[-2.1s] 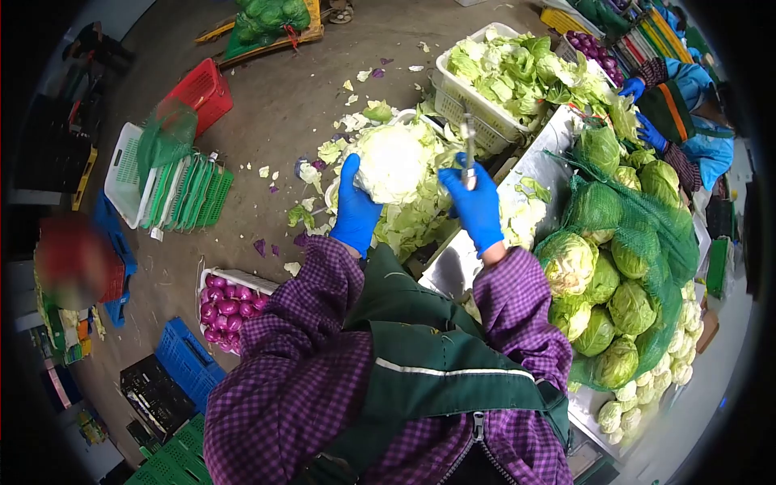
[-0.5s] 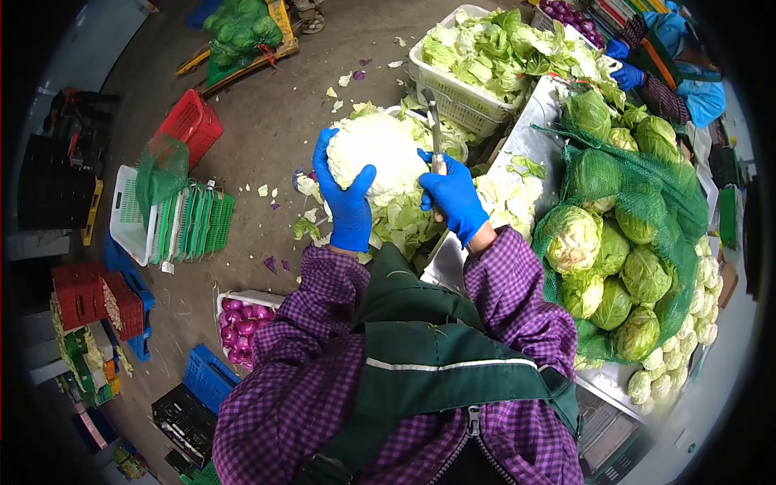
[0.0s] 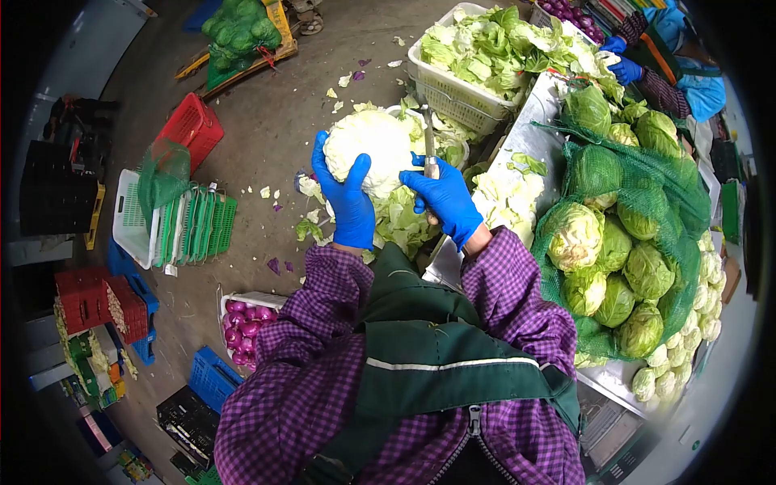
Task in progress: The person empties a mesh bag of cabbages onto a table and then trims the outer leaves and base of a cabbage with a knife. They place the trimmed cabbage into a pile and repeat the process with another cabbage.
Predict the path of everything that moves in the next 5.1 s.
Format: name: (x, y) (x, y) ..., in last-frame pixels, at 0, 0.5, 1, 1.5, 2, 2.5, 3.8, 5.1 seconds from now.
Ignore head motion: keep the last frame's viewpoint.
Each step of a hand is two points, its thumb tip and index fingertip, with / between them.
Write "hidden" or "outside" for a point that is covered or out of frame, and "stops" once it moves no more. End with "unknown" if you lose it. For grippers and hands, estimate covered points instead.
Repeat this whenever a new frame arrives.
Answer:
pale peeled cabbage: (369, 153) (373, 154) (373, 151) (377, 154) (370, 151) (385, 156) (382, 151) (394, 147)
knife with wooden handle: (429, 149) (436, 143) (431, 149) (426, 149) (432, 155) (442, 146) (428, 186) (441, 182)
left hand: (360, 159)/(326, 135) (361, 155)/(335, 134) (363, 152)/(334, 135) (377, 156)/(337, 139) (362, 158)/(329, 133) (380, 163)/(345, 136) (332, 153)/(362, 130) (355, 155)/(369, 132)
right hand: (402, 175)/(409, 162) (409, 177)/(418, 172) (402, 182)/(416, 168) (404, 183)/(418, 160) (408, 176)/(413, 165) (418, 179)/(423, 166) (407, 183)/(406, 189) (430, 181)/(428, 188)

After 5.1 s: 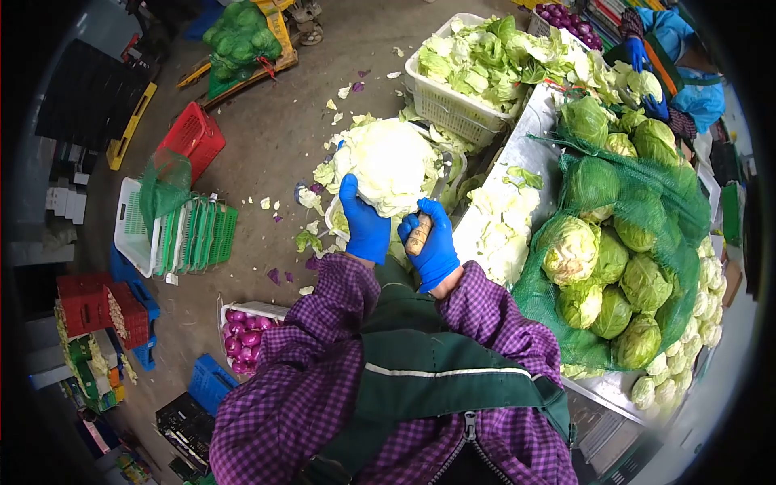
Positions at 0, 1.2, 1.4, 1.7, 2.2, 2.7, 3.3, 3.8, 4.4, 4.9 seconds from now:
pale peeled cabbage: (386, 166) (387, 187) (391, 200) (397, 197) (426, 223) (465, 230) (480, 252) (483, 256) (455, 254) (457, 258)
knife with wooden handle: (433, 200) (463, 192) (472, 192) (466, 191) (467, 199) (490, 226) (496, 254) (531, 243) (519, 239) (493, 251)
left hand: (347, 175)/(362, 151) (323, 176)/(374, 162) (329, 185)/(374, 172) (340, 169)/(376, 157) (370, 205)/(417, 195) (437, 227)/(457, 231) (467, 245)/(476, 252) (472, 265)/(478, 260) (462, 257)/(441, 223) (461, 267)/(443, 224)
right hand: (422, 200)/(420, 206) (444, 203)/(446, 193) (447, 207)/(444, 199) (439, 221)/(439, 195) (472, 231)/(478, 201) (489, 257)/(507, 223) (496, 281)/(515, 252) (520, 259)/(522, 249) (506, 253)/(514, 240) (490, 255)/(490, 244)

